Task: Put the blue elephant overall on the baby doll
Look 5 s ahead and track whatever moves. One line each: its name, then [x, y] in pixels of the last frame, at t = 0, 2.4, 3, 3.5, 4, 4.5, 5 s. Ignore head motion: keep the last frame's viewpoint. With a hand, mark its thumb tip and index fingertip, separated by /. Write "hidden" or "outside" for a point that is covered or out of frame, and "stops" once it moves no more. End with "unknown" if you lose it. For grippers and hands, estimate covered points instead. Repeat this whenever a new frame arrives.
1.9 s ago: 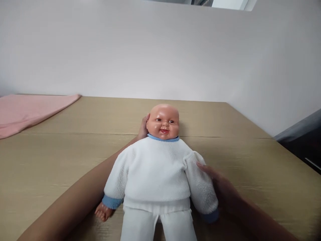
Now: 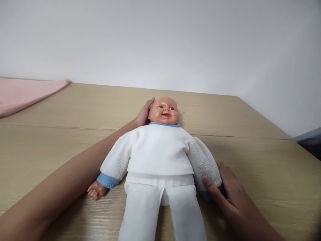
baby doll in white clothes: [161, 167] [157, 180] stops
left hand: [155, 96]/[167, 104] outside outside unknown

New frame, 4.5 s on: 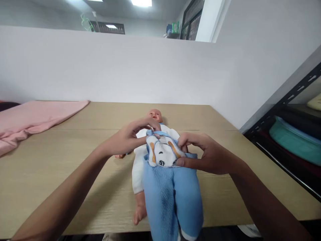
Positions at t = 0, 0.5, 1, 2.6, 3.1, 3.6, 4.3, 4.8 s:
blue elephant overall: [172, 184] [159, 157] [166, 152] [157, 151] [158, 137] [163, 133] [162, 175] [159, 181]
left hand: [159, 136]/[160, 134] [158, 111]/[154, 113] [153, 125]/[156, 127] [155, 137]/[150, 139] [149, 129]/[150, 131] [159, 109]/[152, 126] [148, 158]/[144, 155] [145, 171]/[144, 165]
right hand: [174, 162]/[180, 154] [164, 130]/[170, 127] [174, 139]/[177, 134] [169, 160]/[167, 156] [170, 140]/[154, 134] [170, 123]/[171, 132] [155, 164]/[152, 158] [157, 172]/[154, 169]

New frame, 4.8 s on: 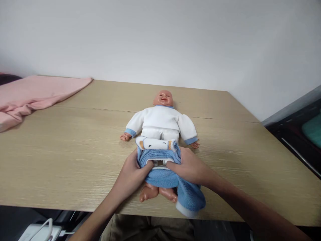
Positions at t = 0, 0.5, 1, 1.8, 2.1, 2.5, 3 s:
blue elephant overall: [168, 171] [160, 184] [154, 194] [162, 180] [166, 173] [167, 168] [172, 167]
left hand: [153, 158]/[152, 152] [148, 173]/[143, 174] [146, 186]/[146, 186] [144, 172]/[145, 161] [143, 164]/[146, 161] [146, 161]/[148, 156] [142, 140]/[148, 131]
right hand: [166, 161]/[163, 157] [163, 182]/[162, 173] [159, 194]/[158, 179] [167, 175]/[159, 164] [164, 168]/[164, 164] [166, 158]/[169, 157] [175, 141]/[173, 147]

